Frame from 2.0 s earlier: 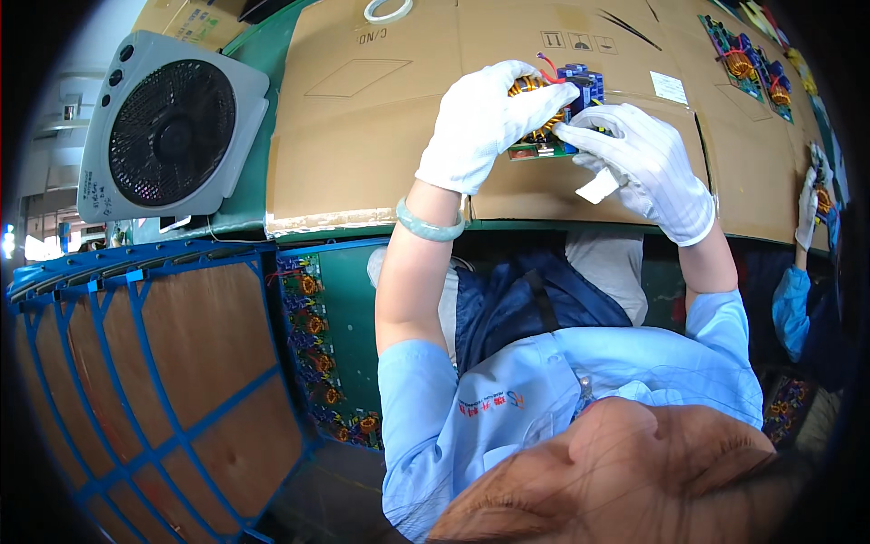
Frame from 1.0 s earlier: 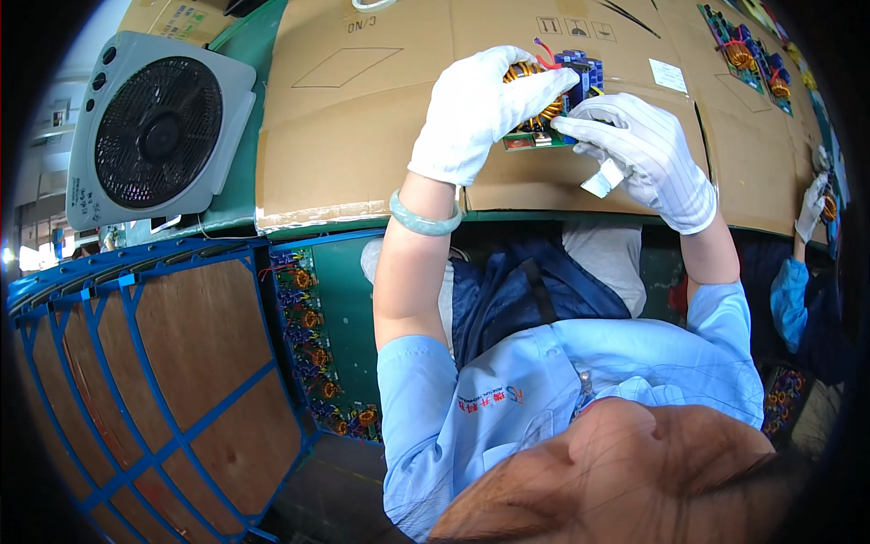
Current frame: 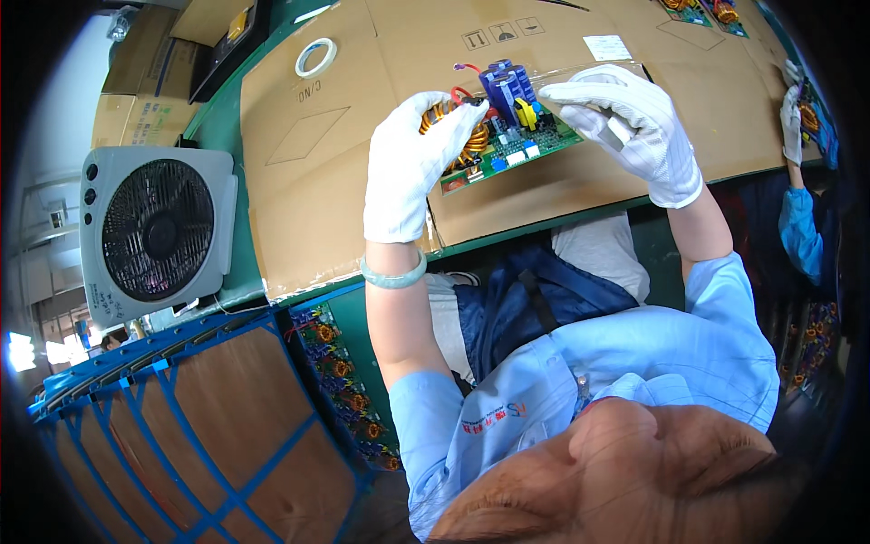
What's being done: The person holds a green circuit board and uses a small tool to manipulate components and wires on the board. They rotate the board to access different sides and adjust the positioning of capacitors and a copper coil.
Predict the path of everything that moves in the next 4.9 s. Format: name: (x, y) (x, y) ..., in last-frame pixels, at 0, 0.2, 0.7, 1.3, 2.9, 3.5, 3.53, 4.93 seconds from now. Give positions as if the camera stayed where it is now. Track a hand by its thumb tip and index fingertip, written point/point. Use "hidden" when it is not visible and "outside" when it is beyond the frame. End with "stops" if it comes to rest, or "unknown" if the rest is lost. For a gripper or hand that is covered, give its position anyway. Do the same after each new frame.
green circuit board with copper coil and capacitors: (503, 132) (499, 148) (505, 166) (501, 170) (489, 175) (515, 176) (514, 174) (564, 198)
small flat metal tool: (620, 129) (628, 132) (610, 154) (601, 157) (592, 166) hidden hidden hidden
left hand: (478, 112)/(455, 108) (489, 152)/(465, 141) (516, 233)/(489, 189) (501, 240)/(484, 189) (495, 249)/(488, 214) (553, 225)/(519, 192) (564, 220)/(532, 185) (540, 201)/(512, 138)
right hand: (571, 114)/(558, 95) (590, 113)/(579, 94) (598, 142)/(593, 124) (598, 145)/(591, 131) (595, 160)/(587, 132) (631, 209)/(630, 184) (628, 217)/(626, 193) (625, 203)/(606, 140)

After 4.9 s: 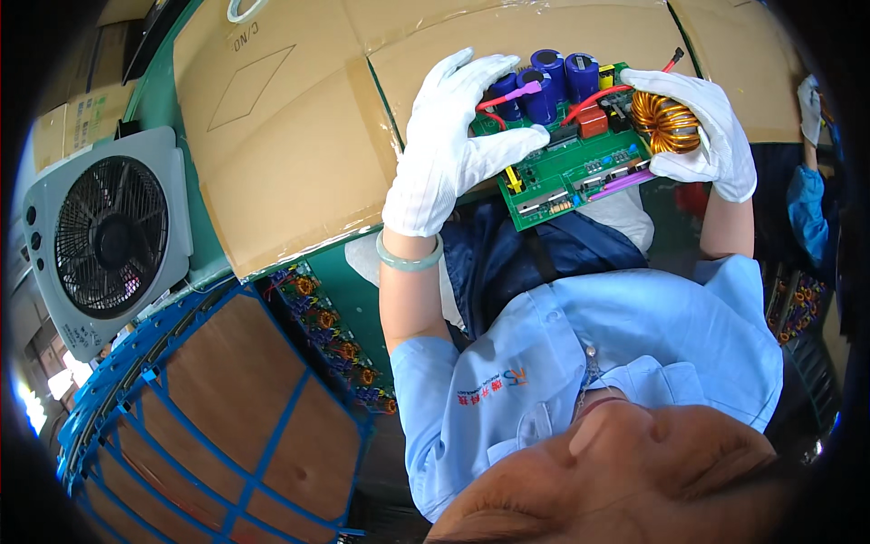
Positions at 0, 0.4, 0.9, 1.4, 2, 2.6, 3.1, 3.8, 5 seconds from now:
green circuit board with copper coil and capacitors: (578, 147) (576, 145) (570, 137) (571, 137) (572, 137) (574, 138) (572, 138) (570, 130) (574, 139)
left hand: (546, 147)/(510, 67) (537, 134)/(514, 65) (444, 88)/(443, 55) (444, 126)/(452, 110) (485, 141)/(479, 128) (568, 134)/(508, 28) (565, 126)/(506, 37) (421, 100)/(390, 70) (428, 124)/(511, 123)
right hand: (650, 160)/(635, 83) (650, 159)/(635, 79) (647, 151)/(627, 71) (648, 153)/(628, 69) (648, 153)/(629, 73) (646, 148)/(628, 74) (644, 151)/(623, 64) (636, 149)/(620, 59) (647, 151)/(628, 64)

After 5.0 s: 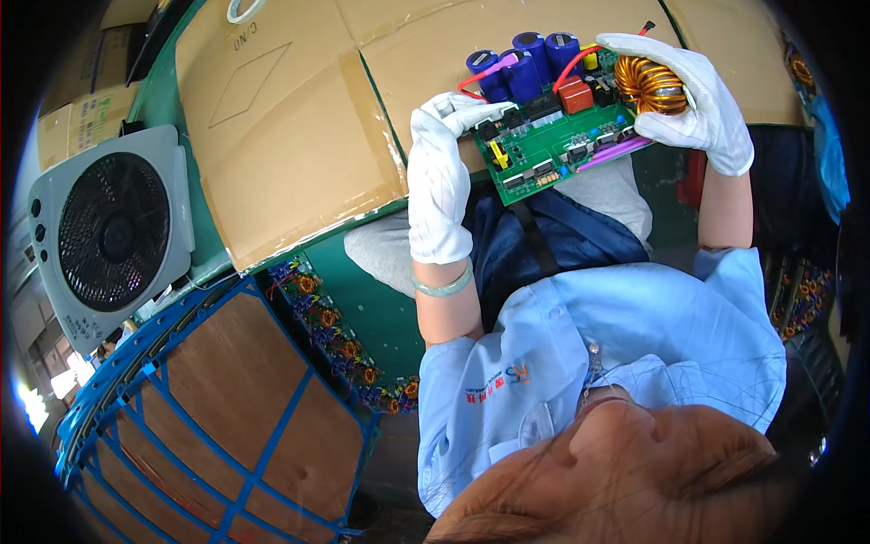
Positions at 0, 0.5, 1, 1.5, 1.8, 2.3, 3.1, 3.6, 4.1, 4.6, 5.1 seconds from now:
green circuit board with copper coil and capacitors: (560, 120) (561, 122) (561, 122) (566, 120) (576, 112) (581, 110) (557, 113) stops
left hand: (414, 109)/(499, 109) (388, 114)/(471, 101) (388, 134)/(422, 120) (417, 131)/(431, 126) (424, 133)/(438, 127) (423, 135)/(439, 130) (503, 175)/(393, 110) unknown
right hand: (635, 129)/(612, 46) (641, 127)/(616, 46) (640, 130)/(616, 48) (641, 125)/(619, 44) (655, 118)/(632, 39) (661, 112)/(636, 35) (636, 128)/(606, 46) stops

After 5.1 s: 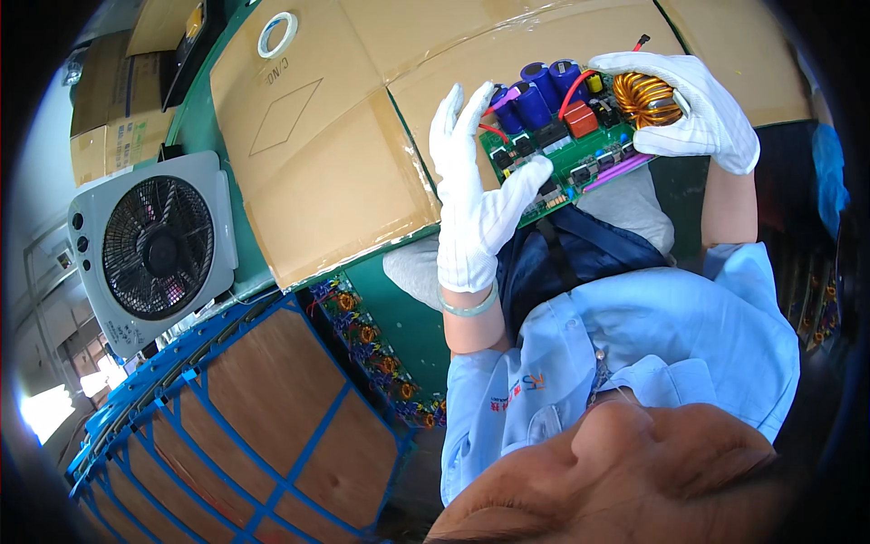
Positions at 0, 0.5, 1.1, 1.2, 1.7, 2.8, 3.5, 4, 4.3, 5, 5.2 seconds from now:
left hand: (544, 166)/(486, 94) (579, 158)/(524, 55) (588, 152)/(542, 57) (611, 158)/(566, 52) (608, 127)/(565, 44) (520, 144)/(543, 135) (448, 180)/(453, 126) (472, 186)/(516, 161) (402, 181)/(439, 145) (416, 169)/(461, 150) (440, 166)/(463, 150)
right hand: (639, 145)/(606, 70) (633, 151)/(600, 65) (633, 163)/(595, 69) (648, 179)/(598, 67) (649, 176)/(602, 69) (638, 150)/(602, 67) (641, 144)/(606, 64) (637, 139)/(607, 66) (640, 146)/(609, 69) (652, 153)/(618, 72) (653, 155)/(619, 71)

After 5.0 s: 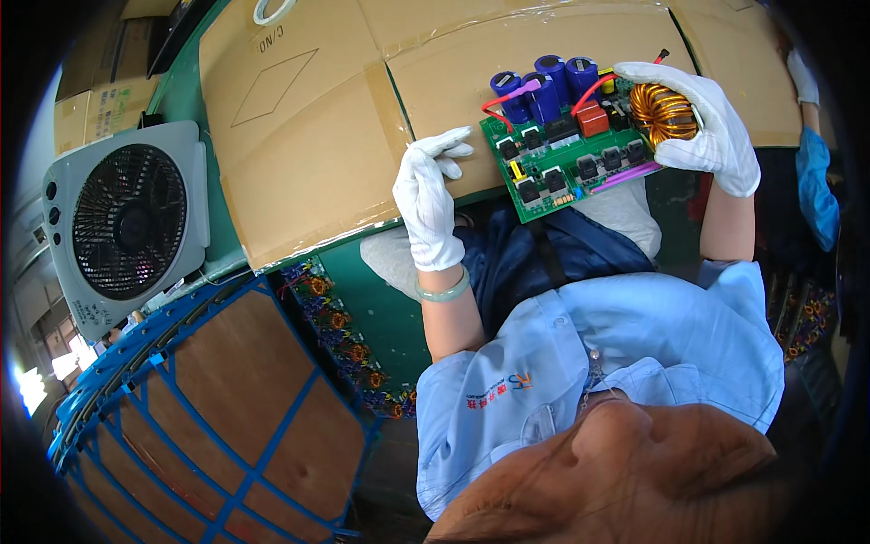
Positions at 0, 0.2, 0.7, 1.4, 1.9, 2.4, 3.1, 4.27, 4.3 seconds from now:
green circuit board with copper coil and capacitors: (576, 140) (578, 140) (579, 141) (577, 139) (573, 136) (578, 138) (567, 138) (592, 132) (591, 131)
left hand: (410, 150)/(457, 135) (435, 150)/(460, 136) (460, 164)/(478, 139) (468, 169)/(519, 124) (399, 137)/(430, 114) (391, 133)/(400, 124) (387, 124)/(400, 118) (491, 153)/(486, 128) (497, 151)/(491, 128)
right hand: (659, 159)/(630, 75) (660, 160)/(631, 74) (659, 161)/(630, 75) (655, 154)/(629, 73) (657, 140)/(627, 67) (654, 145)/(633, 69) (630, 147)/(635, 101) (652, 95)/(639, 58) (651, 95)/(638, 59)

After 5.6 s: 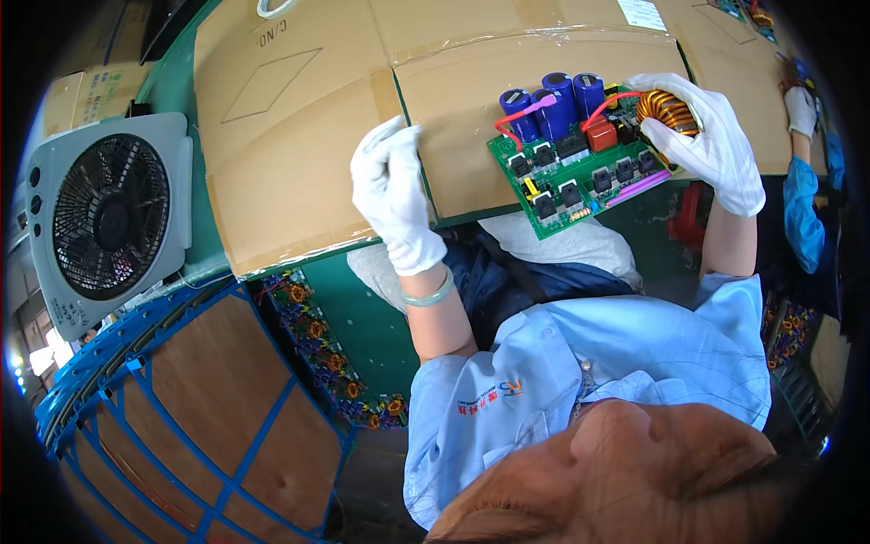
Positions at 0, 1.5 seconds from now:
left hand: (410, 139)/(411, 134) (390, 159)/(394, 140)

